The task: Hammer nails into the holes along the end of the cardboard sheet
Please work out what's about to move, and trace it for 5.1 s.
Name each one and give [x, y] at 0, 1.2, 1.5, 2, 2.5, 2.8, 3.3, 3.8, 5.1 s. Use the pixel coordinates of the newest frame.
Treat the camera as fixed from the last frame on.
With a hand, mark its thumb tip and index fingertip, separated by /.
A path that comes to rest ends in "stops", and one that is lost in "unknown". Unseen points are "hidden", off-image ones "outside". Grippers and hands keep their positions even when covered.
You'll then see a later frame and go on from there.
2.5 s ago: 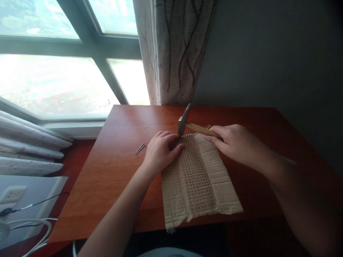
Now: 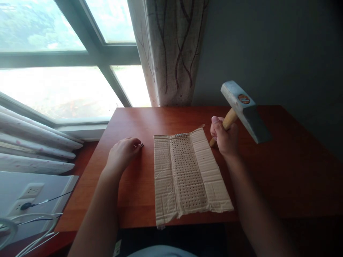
wooden-handled hammer: [236, 114] [248, 112] [249, 112] [249, 112] [250, 113] [248, 113] [203, 116] [187, 122] [188, 122]
steel nail: [141, 145] [163, 131] [172, 132] [173, 132] [173, 132] [173, 133] stops
left hand: [142, 146]/[141, 147] [164, 132]/[161, 130] [173, 133]/[172, 133] [173, 133]/[173, 133] [173, 134]/[172, 133] [173, 135]/[173, 134] [174, 137]/[174, 136] [173, 137]/[174, 136] [174, 141]/[174, 133]
right hand: [214, 117]/[218, 135] [223, 115]/[225, 135] [223, 115]/[225, 135] [223, 115]/[225, 135] [223, 115]/[226, 134] [221, 116]/[224, 135] [202, 129]/[211, 135] [197, 132]/[211, 138] [196, 133]/[211, 141]

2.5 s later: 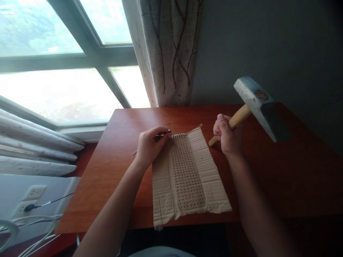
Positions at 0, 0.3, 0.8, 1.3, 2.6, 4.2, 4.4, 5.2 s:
wooden-handled hammer: [247, 111] [245, 112] [199, 116] [184, 122] [185, 122] [194, 117] [230, 106] [230, 119]
left hand: [170, 134]/[170, 134] [170, 136]/[170, 135] [171, 137]/[172, 136] [171, 137]/[172, 136] [172, 142]/[172, 134] stops
right hand: [220, 115]/[223, 134] [218, 115]/[221, 135] [199, 129]/[208, 135] [193, 132]/[208, 138] [193, 133]/[208, 141] [198, 130]/[206, 134] [210, 112]/[217, 124] [208, 118]/[214, 132]

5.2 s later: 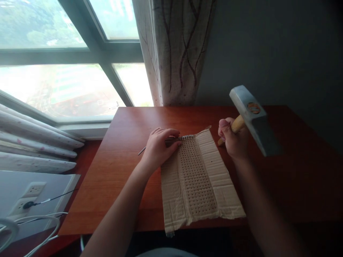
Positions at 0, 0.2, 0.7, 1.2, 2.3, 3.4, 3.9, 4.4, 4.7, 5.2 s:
wooden-handled hammer: [243, 121] [232, 127] [241, 124] [238, 123] [245, 120] [245, 119] [252, 117] [253, 117] [252, 117] [226, 114]
steel nail: [141, 151] [141, 151] [141, 151] [141, 151] hidden [160, 128] [177, 134] stops
left hand: [179, 141]/[180, 136] [178, 139]/[179, 137] [178, 139]/[180, 140] [179, 139]/[179, 140] [149, 141]/[148, 140] [159, 130]/[158, 127] [175, 135]/[174, 134] [177, 138]/[176, 136] stops
right hand: [220, 120]/[225, 134] [214, 124]/[220, 133] [220, 122]/[227, 135] [217, 121]/[228, 135] [225, 120]/[232, 133] [226, 120]/[233, 132] [231, 118]/[235, 133] [232, 119]/[236, 133] [231, 118]/[235, 133] [218, 130]/[224, 133]

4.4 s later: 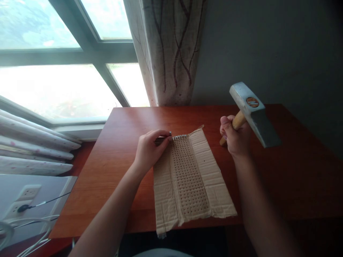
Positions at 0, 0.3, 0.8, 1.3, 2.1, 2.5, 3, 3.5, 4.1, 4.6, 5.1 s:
wooden-handled hammer: [243, 116] [243, 117] [217, 114] [186, 121] [188, 123] [188, 124] [184, 130] [185, 130] [184, 132] [185, 132] [221, 124]
steel nail: [170, 135] [170, 134] [169, 136] [167, 135] [167, 137] [165, 141] stops
left hand: [170, 138]/[170, 137] [170, 138]/[169, 137] [170, 139]/[170, 138] [170, 139]/[170, 138] [170, 142]/[170, 135] [173, 146]/[171, 140] stops
right hand: [223, 118]/[228, 133] [222, 118]/[228, 133] [210, 130]/[216, 133] [194, 132]/[208, 140] [196, 133]/[207, 141] [196, 136]/[205, 142] [193, 139]/[202, 145] [193, 140]/[198, 143] [193, 142]/[195, 143] [194, 141]/[195, 143] [224, 136]/[224, 132]

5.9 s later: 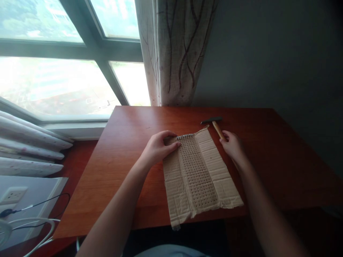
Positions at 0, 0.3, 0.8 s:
wooden-handled hammer: [217, 127] [211, 128] [209, 128]
right hand: [221, 139]/[221, 131] [217, 138]/[216, 133] [211, 140]/[212, 135]

